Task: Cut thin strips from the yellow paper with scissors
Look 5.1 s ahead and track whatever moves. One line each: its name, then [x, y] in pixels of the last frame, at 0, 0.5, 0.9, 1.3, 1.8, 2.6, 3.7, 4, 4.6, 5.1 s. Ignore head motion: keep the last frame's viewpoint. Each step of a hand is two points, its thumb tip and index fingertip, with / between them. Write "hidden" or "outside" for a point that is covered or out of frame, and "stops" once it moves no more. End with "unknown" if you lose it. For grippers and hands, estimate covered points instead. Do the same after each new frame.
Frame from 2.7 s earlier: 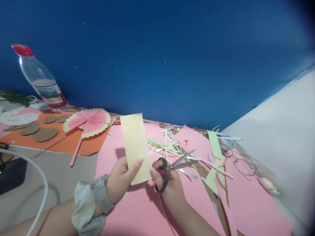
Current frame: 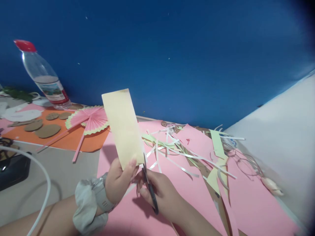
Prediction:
left hand: [136, 156]/[134, 176] [141, 160]/[142, 178] [140, 157]/[136, 179] [140, 157]/[137, 176] unknown
right hand: [137, 189]/[136, 184] [146, 181]/[135, 186] [146, 185]/[135, 190] [145, 185]/[134, 188] [146, 188]/[133, 188] [145, 188]/[132, 189] [146, 187]/[134, 189] [145, 186]/[133, 190] [144, 185]/[140, 195] [143, 185]/[140, 194]

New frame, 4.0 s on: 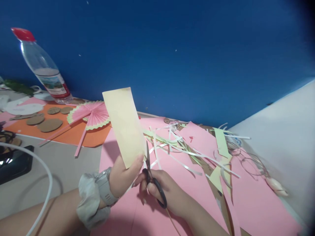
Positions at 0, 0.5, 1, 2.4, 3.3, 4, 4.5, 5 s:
left hand: [141, 153]/[139, 165] [141, 152]/[138, 165] [139, 151]/[136, 168] [139, 151]/[142, 153] [138, 150]/[135, 164] [140, 149]/[136, 162] [141, 151]/[137, 166] [142, 150]/[136, 166]
right hand: [148, 183]/[135, 186] [146, 181]/[142, 191] [145, 182]/[142, 190] [144, 180]/[140, 191] [144, 179]/[141, 192] [145, 180]/[143, 193] [145, 180]/[146, 190] [145, 178]/[149, 189]

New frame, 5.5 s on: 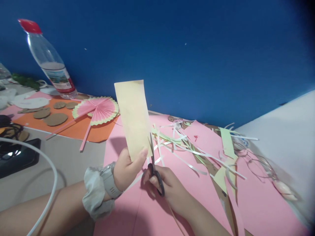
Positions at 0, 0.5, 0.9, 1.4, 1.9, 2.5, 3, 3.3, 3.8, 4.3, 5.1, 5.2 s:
left hand: [146, 147]/[145, 159] [147, 147]/[143, 162] [147, 146]/[140, 162] [146, 146]/[142, 161] [147, 146]/[146, 158] [147, 146]/[148, 157] [147, 147]/[147, 160] [147, 146]/[154, 149] [146, 146]/[152, 153] [147, 146]/[145, 159] [137, 135]/[143, 140] [136, 135]/[143, 138]

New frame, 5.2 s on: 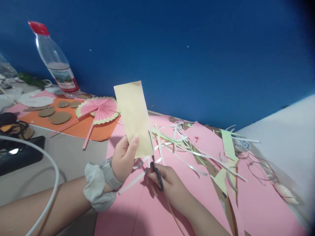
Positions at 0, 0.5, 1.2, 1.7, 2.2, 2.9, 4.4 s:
pale yellow rectangular paper: [134, 119] [134, 119] [145, 128] [150, 133] [154, 137] stops
black-handled scissors: [153, 160] [153, 161] [158, 163] [161, 163] [164, 163] [165, 162] [163, 160]
left hand: [138, 135]/[144, 138] [138, 135]/[144, 133] [146, 142]/[150, 154] [149, 149]/[151, 158] [154, 155]/[157, 166] [155, 154]/[159, 166] [155, 152]/[158, 164]
right hand: [147, 171]/[149, 186] [147, 170]/[149, 185] [155, 175]/[144, 179] [160, 173]/[154, 183] [163, 173]/[151, 180] [162, 171]/[156, 181] [161, 169]/[146, 175]

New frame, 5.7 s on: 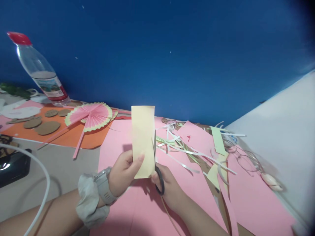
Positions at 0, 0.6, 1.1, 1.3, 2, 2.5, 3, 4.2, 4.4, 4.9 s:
pale yellow rectangular paper: [143, 141] [144, 141] [144, 141] [143, 141] [143, 141] [143, 141] [143, 141] [147, 147] [144, 151] [143, 151]
left hand: [148, 153]/[150, 166] [149, 154]/[151, 165] [148, 154]/[150, 166] [148, 154]/[150, 166] [147, 154]/[151, 166] [148, 154]/[152, 167] [147, 154]/[151, 166] [148, 157]/[154, 163] [141, 145]/[146, 155] [142, 146]/[143, 158]
right hand: [149, 168]/[151, 181] [150, 167]/[146, 180] [150, 168]/[145, 177] [149, 167]/[143, 178] [148, 168]/[145, 179] [149, 167]/[146, 179] [148, 167]/[146, 180] [154, 166]/[147, 180] [152, 168]/[152, 183] [152, 168]/[140, 176]

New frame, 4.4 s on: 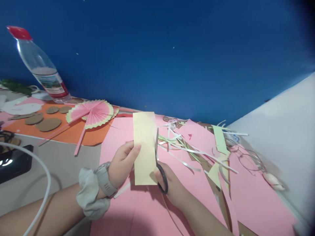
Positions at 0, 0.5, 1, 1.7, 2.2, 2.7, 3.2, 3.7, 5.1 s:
right hand: [153, 165]/[153, 180] [153, 165]/[141, 173] [152, 165]/[149, 180] [151, 166]/[140, 176] [150, 166]/[141, 176] [150, 165]/[144, 177] stops

